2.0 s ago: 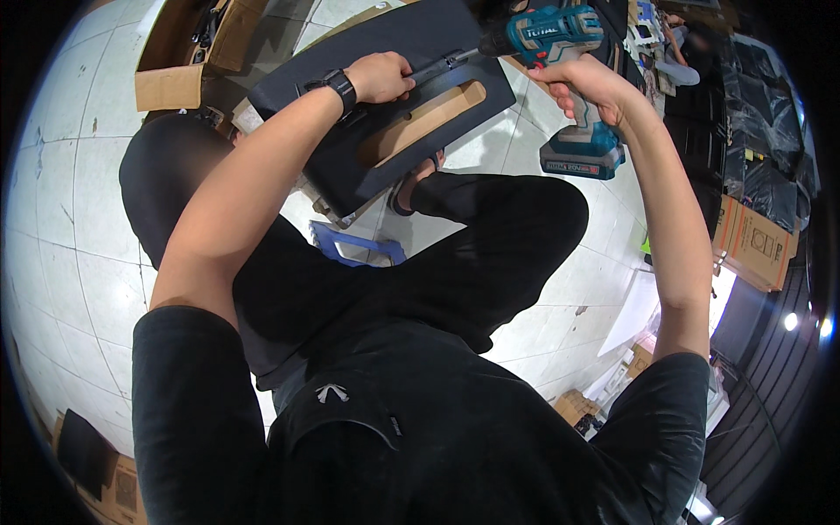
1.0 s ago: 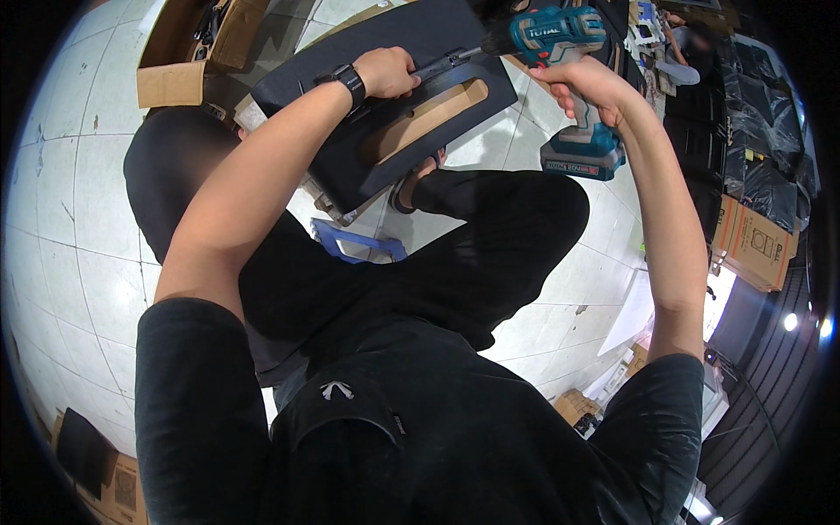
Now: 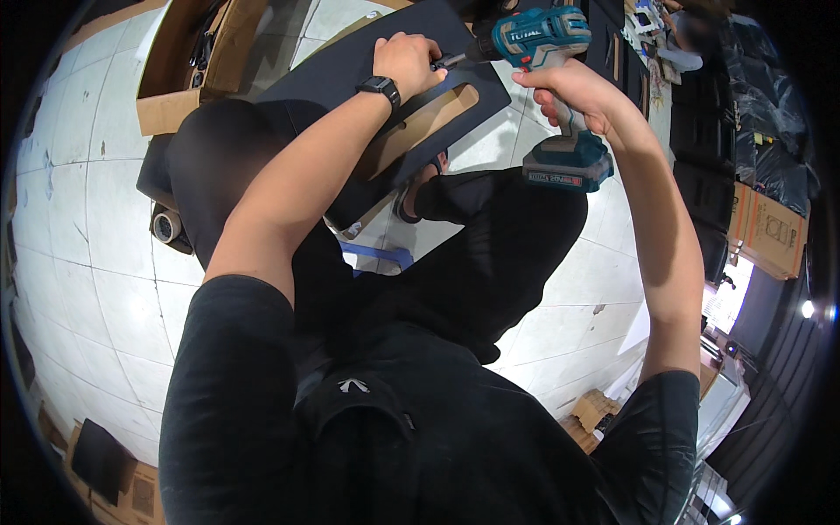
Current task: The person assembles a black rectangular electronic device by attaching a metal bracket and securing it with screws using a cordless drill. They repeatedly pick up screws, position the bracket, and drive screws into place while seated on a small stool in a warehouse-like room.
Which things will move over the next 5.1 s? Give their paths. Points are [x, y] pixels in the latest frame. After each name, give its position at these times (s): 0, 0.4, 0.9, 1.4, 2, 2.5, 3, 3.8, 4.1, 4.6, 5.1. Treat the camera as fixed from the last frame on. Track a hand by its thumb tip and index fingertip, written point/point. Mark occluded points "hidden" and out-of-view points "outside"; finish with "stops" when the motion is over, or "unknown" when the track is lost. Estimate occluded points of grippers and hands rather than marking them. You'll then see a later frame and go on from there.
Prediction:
teal cordless drill: [554, 79] [558, 84] [571, 88] [564, 87] [557, 83] [558, 85] [567, 68] [567, 79] [570, 79] [572, 81] [583, 81]
right hand: [514, 79]/[532, 94] [517, 85]/[539, 100] [532, 83]/[554, 100] [524, 84]/[541, 97] [519, 83]/[536, 95] [519, 84]/[536, 93] [518, 68]/[530, 68] [527, 63]/[545, 77] [529, 63]/[546, 79] [529, 67]/[548, 87] [548, 66]/[578, 100]

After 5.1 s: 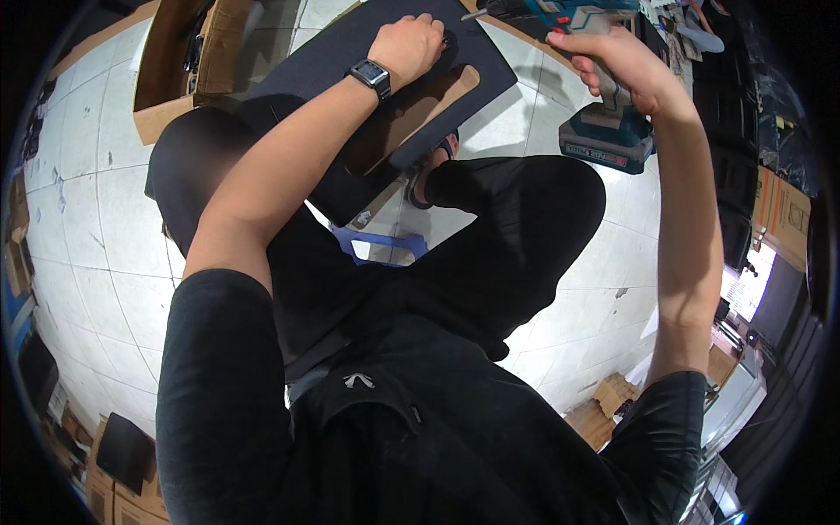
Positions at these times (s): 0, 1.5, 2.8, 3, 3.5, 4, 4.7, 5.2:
teal cordless drill: [593, 55] [504, 46] [495, 1] outside outside outside outside outside
black strap handle with metal brackets: hidden [374, 67] [358, 77] [371, 77] [361, 76] [344, 71] [357, 75] [355, 72]
left hand: [439, 42]/[430, 34] [427, 45]/[407, 45] [418, 25]/[388, 30] [427, 31]/[415, 26] [426, 28]/[405, 21] [363, 15]/[345, 15] [419, 40]/[409, 22] [425, 30]/[410, 22]
right hand: [552, 39]/[589, 77] [484, 15]/[491, 10] [476, 3]/[487, 1] stops

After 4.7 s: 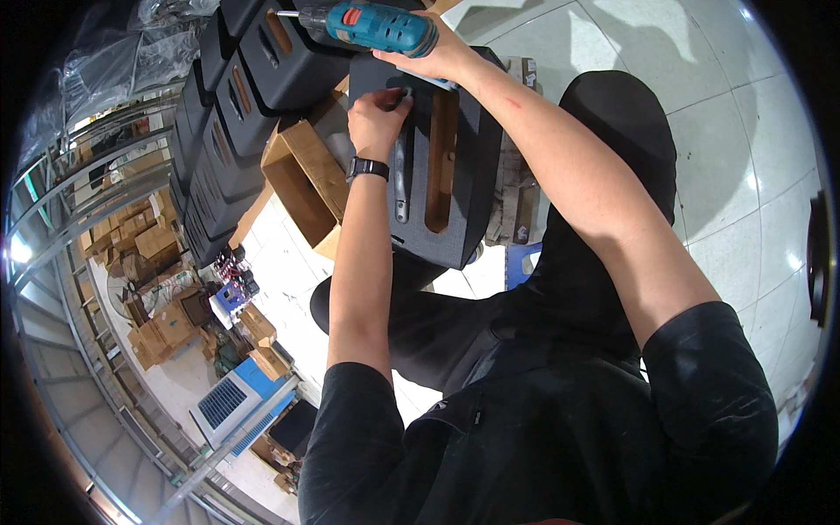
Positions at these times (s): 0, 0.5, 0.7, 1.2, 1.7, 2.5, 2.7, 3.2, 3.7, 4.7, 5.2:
teal cordless drill: [386, 31] [386, 34] [383, 38] [383, 39] [395, 35] [432, 35] [432, 35] [432, 35] [432, 35] [430, 14] [443, 168]
black strap handle with metal brackets: [403, 157] [402, 155] [403, 156] [402, 155] [404, 152] [408, 138] [407, 138] [411, 139] [407, 155] stops
left hand: [409, 99]/[393, 92] [407, 86]/[397, 89] [403, 86]/[389, 95] [403, 86]/[398, 82] [412, 124]/[394, 118] [409, 105]/[400, 101] [412, 103]/[406, 99] [413, 107]/[400, 109] [413, 201]/[395, 189] [418, 202]/[402, 195] [424, 196]/[407, 188]

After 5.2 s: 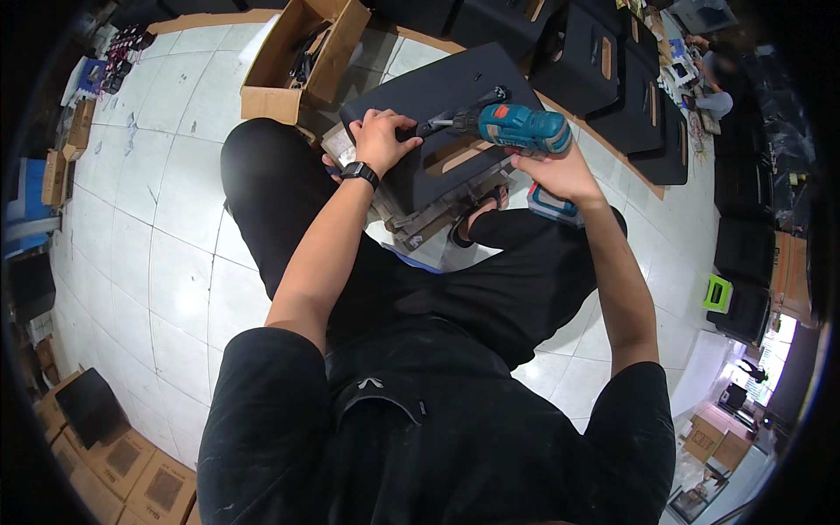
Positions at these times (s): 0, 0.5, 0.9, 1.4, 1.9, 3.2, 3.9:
teal cordless drill: [532, 144] [496, 130] [492, 123] [491, 123] [476, 113] [467, 117] [486, 127]
black strap handle with metal brackets: [453, 115] [431, 128] [428, 127] [430, 130] [427, 127] [433, 133] [435, 125]
left hand: [417, 144]/[411, 127] [415, 147]/[411, 130] [413, 145]/[411, 128] [416, 141]/[420, 129] [409, 140]/[412, 124] [398, 171]/[391, 163] [417, 136]/[409, 130]
right hand: [512, 160]/[510, 134] [469, 144]/[473, 119] [465, 140]/[470, 116] [465, 139]/[471, 116] [466, 137]/[463, 115] [431, 124]/[445, 126] [451, 127]/[467, 132]

